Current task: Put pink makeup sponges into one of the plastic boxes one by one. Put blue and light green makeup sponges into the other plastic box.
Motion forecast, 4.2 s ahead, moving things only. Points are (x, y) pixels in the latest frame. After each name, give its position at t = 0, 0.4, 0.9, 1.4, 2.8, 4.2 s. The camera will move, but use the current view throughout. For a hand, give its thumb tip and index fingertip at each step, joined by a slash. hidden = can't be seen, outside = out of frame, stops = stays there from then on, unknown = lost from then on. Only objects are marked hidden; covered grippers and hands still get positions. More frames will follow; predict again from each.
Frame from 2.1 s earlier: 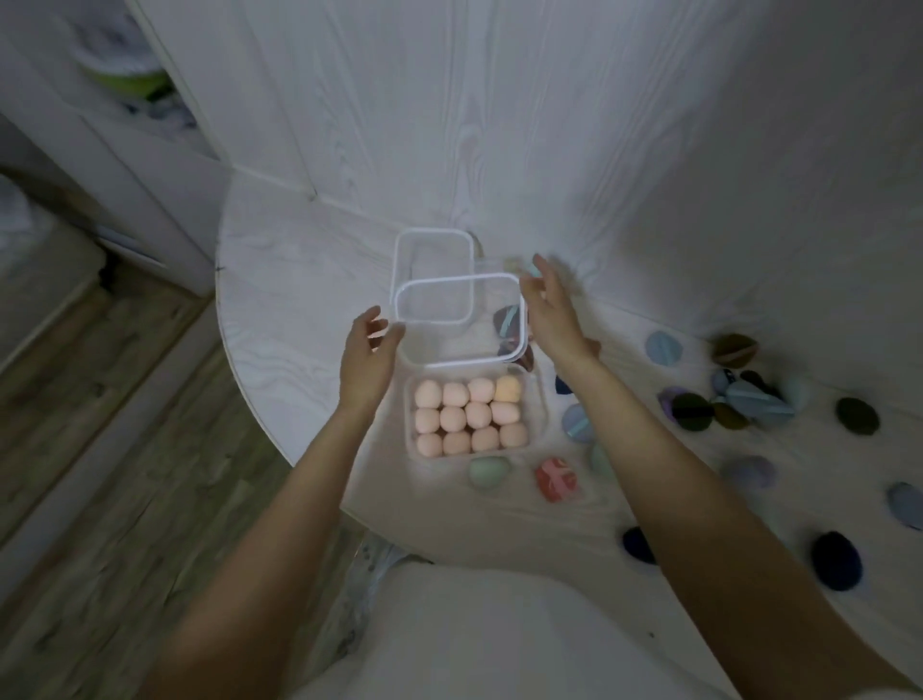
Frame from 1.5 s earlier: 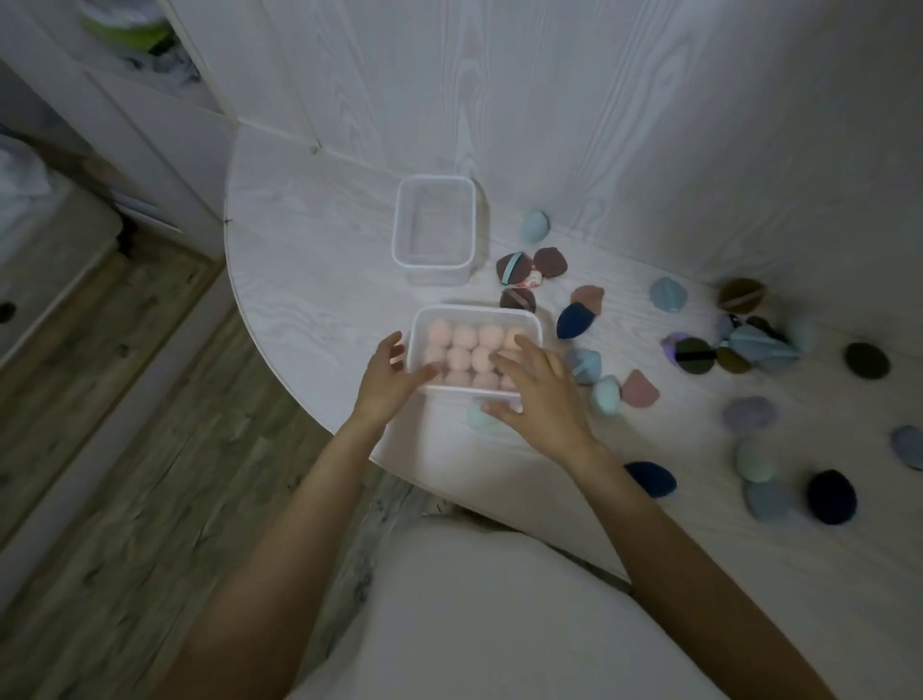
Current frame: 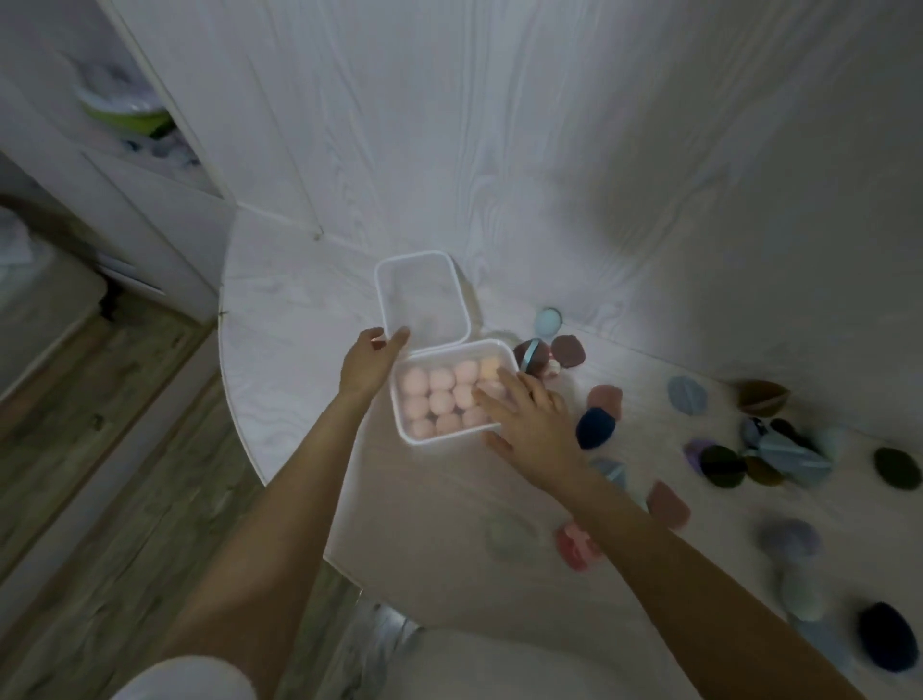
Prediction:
clear lidded box of pink sponges: (456, 393) (459, 374) (463, 354) stops
clear lidded box for blue and green sponges: (423, 302) (388, 269) (448, 447) (467, 476) (508, 456) (504, 451)
light green makeup sponge: (509, 537) (509, 537) (509, 537) (509, 537) (509, 537) (507, 562)
light green makeup sponge: (634, 515) (634, 515) (634, 515) (634, 515) (634, 515) (643, 531)
left hand: (406, 329)/(383, 334) (357, 304)/(353, 310) (380, 445)/(389, 442) (427, 525)/(399, 492) (446, 487)/(446, 456) (499, 580)/(511, 553)
right hand: (487, 430)/(479, 389) (485, 413)/(486, 381) (510, 450)/(518, 421) (522, 492)/(521, 503) (574, 333)/(573, 336) (637, 536)/(650, 516)

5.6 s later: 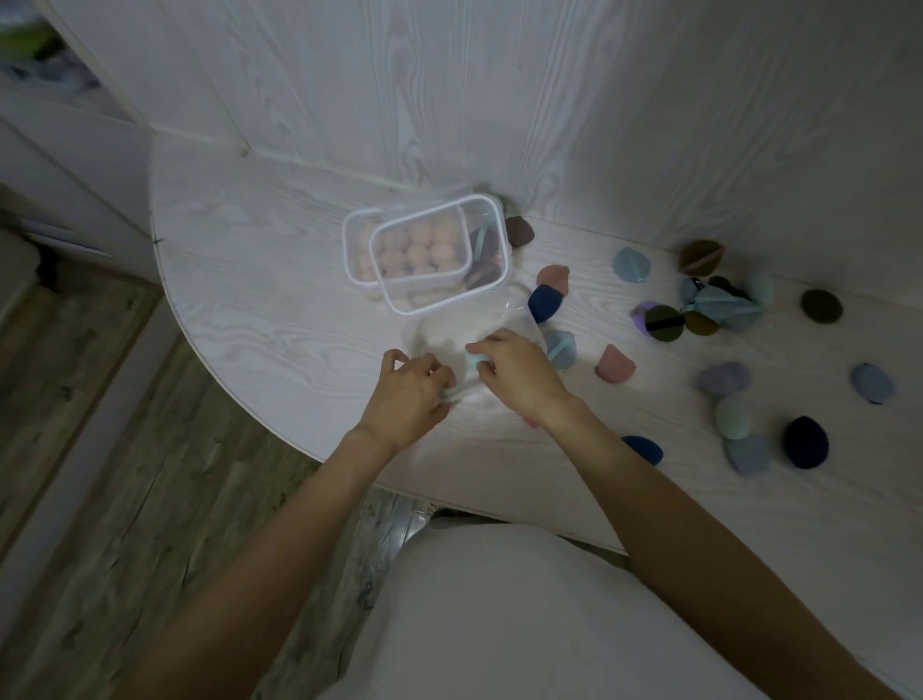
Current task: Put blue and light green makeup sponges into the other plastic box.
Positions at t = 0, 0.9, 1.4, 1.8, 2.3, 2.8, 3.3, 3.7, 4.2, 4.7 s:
light green makeup sponge: (475, 361) (462, 380) (450, 367) (454, 360) (467, 372) stops
mint blue-green makeup sponge: hidden hidden (491, 201) (509, 216) (484, 345) (489, 355) (489, 359) (477, 347) (464, 333) (464, 333)
light green makeup sponge: (733, 417) (733, 417) (733, 417) (733, 417) (733, 417) (733, 417) (733, 417) (733, 417) (739, 415) (656, 389)
dark blue makeup sponge: (643, 450) (643, 450) (643, 450) (643, 450) (643, 450) (643, 450) (643, 450) (643, 450) (660, 455) (546, 367)
left hand: (440, 412)/(440, 392) (449, 398)/(453, 369) (432, 397)/(435, 376) (442, 389)/(444, 356) (464, 394)/(456, 369) (465, 392)/(462, 358) (475, 391)/(465, 345) (515, 360)/(518, 347) (652, 461)/(653, 422) (529, 367)/(518, 343)
right hand: (480, 359)/(467, 340) (477, 358)/(468, 347) (535, 247)/(513, 224) (516, 219)/(507, 211) (490, 341)/(494, 331) (485, 340)/(501, 347) (506, 335)/(519, 359) (543, 343)/(538, 340) (738, 417)/(758, 421) (650, 397)/(657, 370)

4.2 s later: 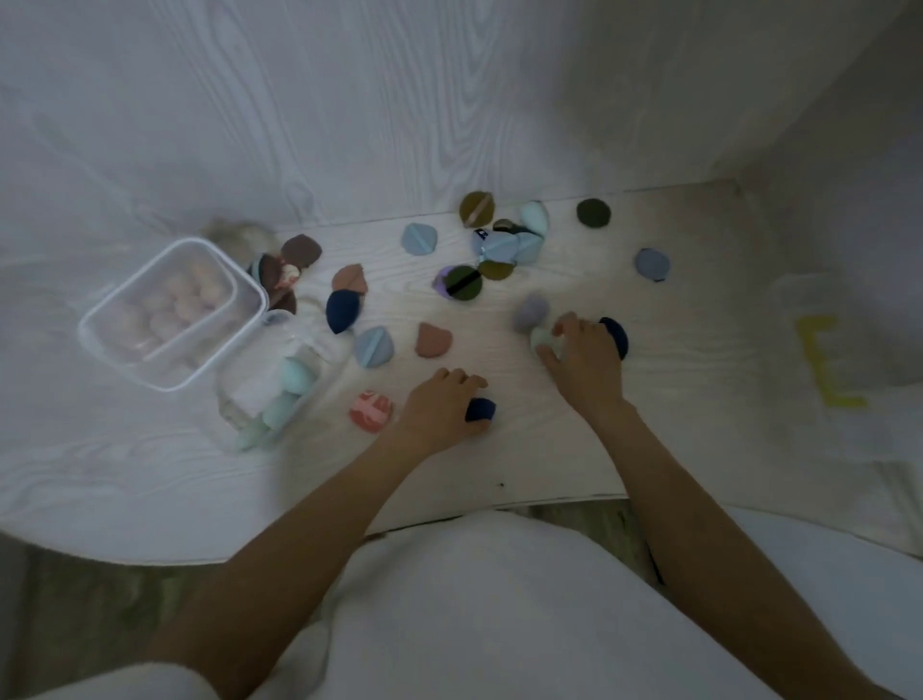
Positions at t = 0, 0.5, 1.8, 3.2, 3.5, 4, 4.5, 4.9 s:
mint blue-green makeup sponge: (296, 375) (296, 375) (296, 375) (283, 373) (285, 376) (316, 359) (305, 361) (307, 361)
light green makeup sponge: (545, 341) (449, 354) (277, 352) (237, 405) stops
dark blue makeup sponge: (479, 410) (291, 389) (178, 399) (142, 409) (143, 407) (158, 406) stops
left hand: (488, 415)/(482, 378) (310, 387)/(293, 368) (211, 402)/(201, 385) (175, 407)/(167, 396) (178, 405)/(166, 394) (197, 404)/(180, 391) stops
right hand: (541, 344)/(561, 340) (445, 364)/(445, 336) (304, 358)/(295, 341) (275, 360)/(248, 353) (269, 368)/(253, 365) (313, 352)/(301, 358) (326, 351)/(314, 358) (323, 356)/(309, 354)

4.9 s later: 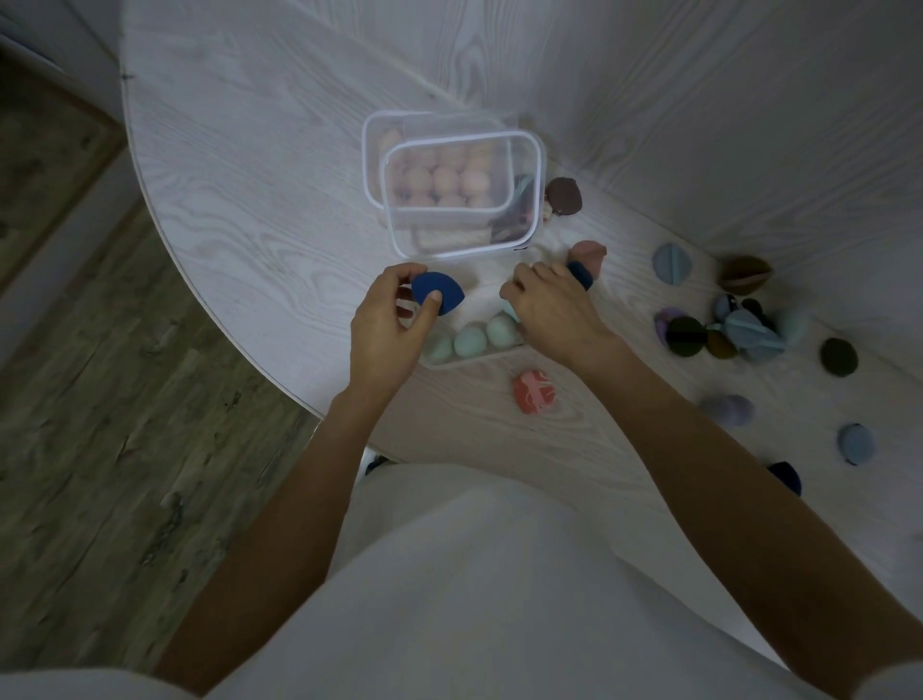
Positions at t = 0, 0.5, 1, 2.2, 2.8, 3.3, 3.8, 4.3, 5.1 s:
mint blue-green makeup sponge: (509, 306) (514, 337) (516, 341) (544, 348) stops
dark blue makeup sponge: (437, 293) (456, 306) (464, 325) (468, 325) (460, 322) hidden hidden hidden (474, 328)
dark blue makeup sponge: (578, 274) (578, 274) (578, 274) (571, 280) (548, 294) (487, 317) (491, 321) (507, 327) (511, 330)
dark blue makeup sponge: (785, 478) (785, 478) (785, 478) (785, 478) (785, 478) (785, 478) (785, 478) (785, 478) (804, 487)
left hand: (433, 294)/(426, 271) (456, 321)/(458, 294) (485, 364)/(476, 312) (477, 380)/(486, 339) (474, 379)/(468, 335) (479, 382)/(472, 310) (479, 379)/(479, 318) (501, 384)/(507, 314) (739, 423)/(751, 401)
right hand: (537, 318)/(524, 306) (507, 342)/(517, 322) (503, 349)/(517, 323) (583, 277)/(579, 286) (544, 310)/(571, 290) (479, 317)/(492, 306) (503, 322)/(503, 318) (587, 370)/(571, 352) (761, 514)/(770, 492)

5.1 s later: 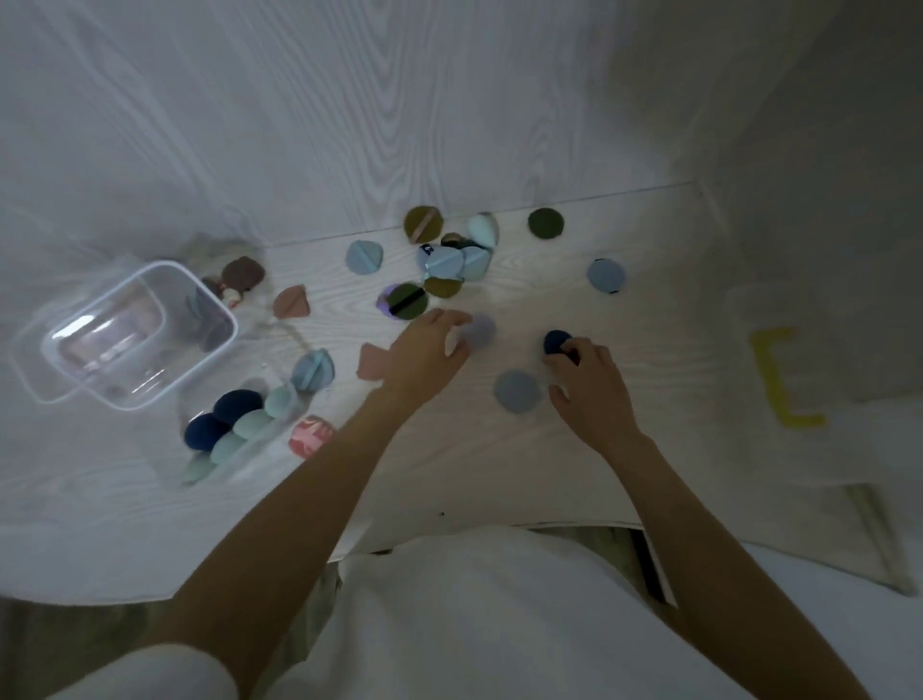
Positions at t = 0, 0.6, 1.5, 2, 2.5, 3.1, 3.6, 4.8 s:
light green makeup sponge: (482, 229) (482, 229) (255, 392) (119, 430) (165, 402) (226, 380) (240, 389) (232, 389)
dark blue makeup sponge: (560, 345) (555, 316) (423, 373) (155, 383) (191, 393) (194, 397) hidden (176, 439)
left hand: (462, 340)/(464, 316) (473, 278)/(470, 248) (267, 390)/(248, 385) (129, 432)/(110, 422) (173, 406)/(152, 395) (230, 393)/(220, 375) (233, 409)/(231, 389) (255, 458)/(229, 403)
right hand: (557, 389)/(553, 366) (555, 329)/(549, 307) (435, 379)/(439, 356) (233, 377)/(220, 369) (270, 391)/(262, 384) (264, 392)/(267, 397) (260, 405)/(250, 387) (253, 391)/(232, 369)

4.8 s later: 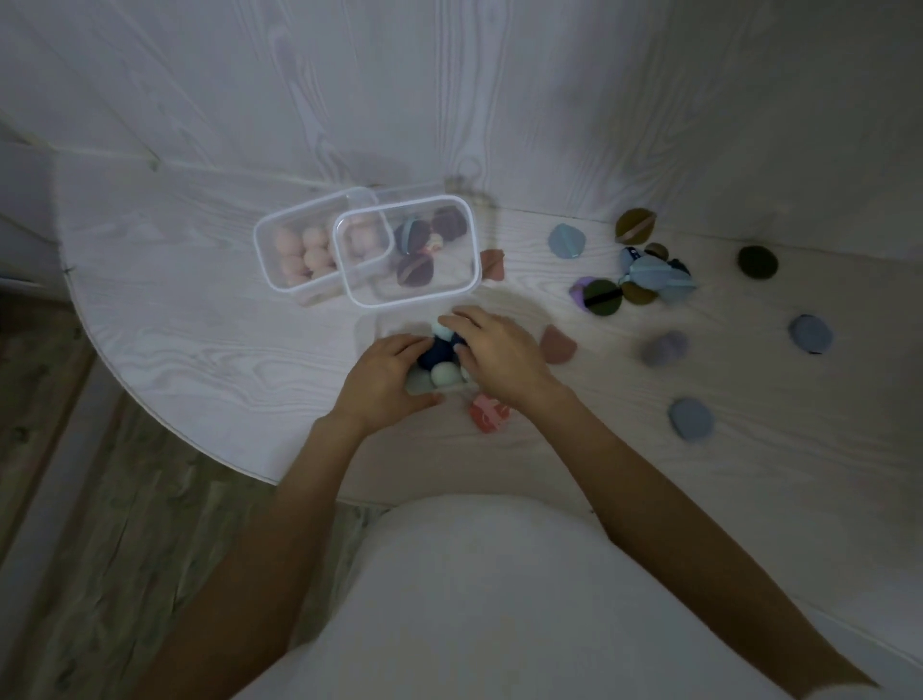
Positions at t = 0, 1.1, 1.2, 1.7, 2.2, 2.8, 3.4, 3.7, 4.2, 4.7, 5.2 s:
clear lidded box for blue and green sponges: (428, 351) (428, 351) (428, 351) (428, 351) (458, 366) (458, 372) (456, 359) (450, 354) (345, 228) (321, 230) (321, 230)
light green makeup sponge: (443, 331) hidden hidden hidden (468, 344) (468, 344) (468, 344) (468, 344) (468, 344) (468, 344) hidden
lavender makeup sponge: (663, 348) (445, 343) (439, 349) (438, 355) (438, 350) (438, 350) (438, 350) (438, 350) (438, 350) (438, 350) hidden
left hand: (439, 401)/(425, 342) (455, 425)/(439, 367) (449, 420)/(440, 362) (452, 431)/(438, 372) (392, 349)/(392, 335) (401, 362)/(382, 346) (419, 391)/(376, 339) (402, 385)/(373, 372) (261, 264)/(244, 240) (397, 278)/(409, 263) (769, 431)/(763, 420)
right hand: (464, 340)/(448, 312) (467, 359)/(453, 336) (461, 361)/(447, 350) (453, 348)/(444, 342) (505, 303)/(497, 290) (509, 358)/(496, 345) (483, 430)/(483, 363) (460, 379)/(497, 324) (351, 220)/(371, 181) (500, 347)/(499, 325) outside

